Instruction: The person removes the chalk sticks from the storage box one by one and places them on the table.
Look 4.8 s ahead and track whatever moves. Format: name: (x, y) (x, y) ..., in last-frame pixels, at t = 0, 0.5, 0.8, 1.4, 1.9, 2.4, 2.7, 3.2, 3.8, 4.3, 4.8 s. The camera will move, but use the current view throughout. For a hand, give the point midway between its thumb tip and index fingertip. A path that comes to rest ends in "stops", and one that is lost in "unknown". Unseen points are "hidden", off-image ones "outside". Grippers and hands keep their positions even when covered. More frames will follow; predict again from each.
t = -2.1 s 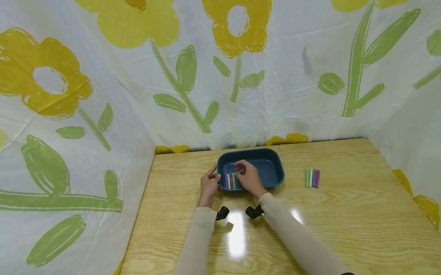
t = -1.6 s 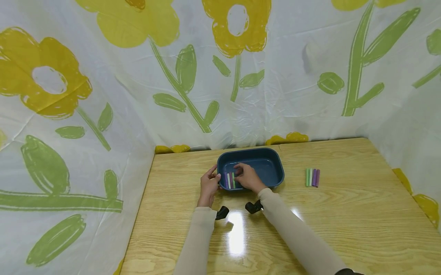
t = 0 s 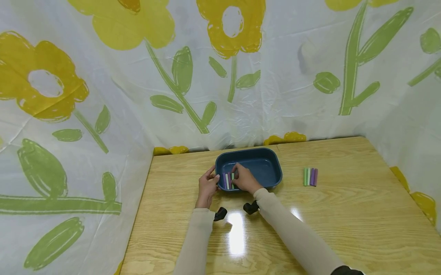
green chalk stick: (233, 180) (234, 178) (237, 171) (269, 166) (300, 170) (319, 175) (321, 176) (323, 177) (318, 177) stops
right hand: (231, 178) (231, 173) (235, 166) (269, 161) (300, 165) (321, 169) (324, 170) (323, 170) (319, 169) (294, 164) (269, 163)

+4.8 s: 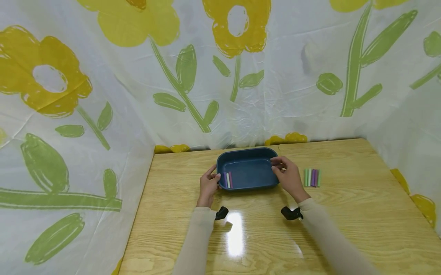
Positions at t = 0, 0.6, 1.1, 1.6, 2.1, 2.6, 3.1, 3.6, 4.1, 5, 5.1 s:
dark pink chalk stick: (231, 180) (231, 180) (231, 180) (231, 180) (231, 180) (231, 180) (231, 180) (231, 179) (232, 175) (277, 167) (283, 166)
right hand: (271, 163) (248, 169) (238, 169) (230, 168) (229, 170) (229, 174) (228, 176) (229, 179) (230, 172) (278, 160) (284, 161)

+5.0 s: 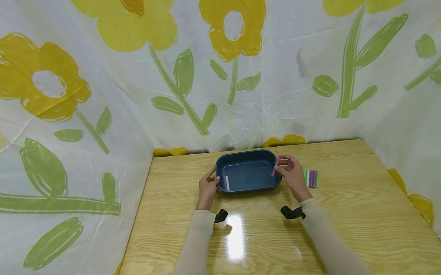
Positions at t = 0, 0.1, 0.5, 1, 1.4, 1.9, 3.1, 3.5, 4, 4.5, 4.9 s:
dark pink chalk stick: (275, 168) (281, 167) (304, 171) (323, 176) stops
right hand: (276, 162) (282, 162) (305, 166) (323, 171) (325, 172) (323, 172) (253, 169) (235, 173) (223, 174) (224, 176) (225, 179)

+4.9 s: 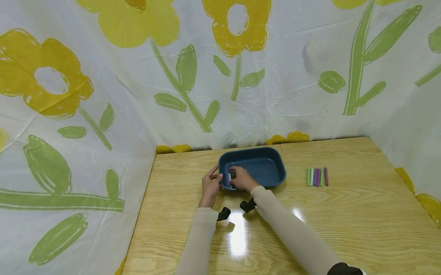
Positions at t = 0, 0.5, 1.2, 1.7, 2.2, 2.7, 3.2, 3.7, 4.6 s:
white chalk stick: (230, 180) (231, 179) (233, 173) (261, 170) (288, 168) (316, 170) (334, 175) (335, 178) hidden
right hand: (228, 177) (229, 179) (232, 169) (259, 165) (287, 163) (316, 165) (335, 170) (335, 173) (306, 164)

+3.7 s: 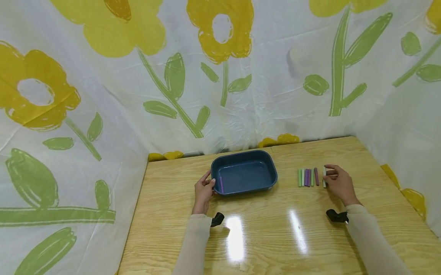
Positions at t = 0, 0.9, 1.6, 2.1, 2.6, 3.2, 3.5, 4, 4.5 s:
right hand: (324, 172) (296, 165) (251, 170) (228, 175) (218, 175) (218, 179) stops

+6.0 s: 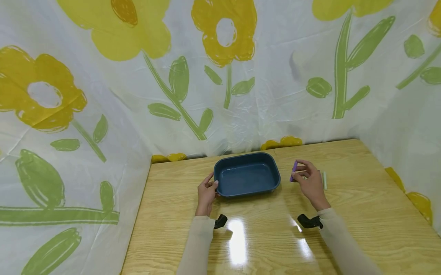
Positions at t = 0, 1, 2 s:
purple chalk stick: (294, 171) (331, 178) (326, 179)
right hand: (294, 167) (331, 175) (329, 175)

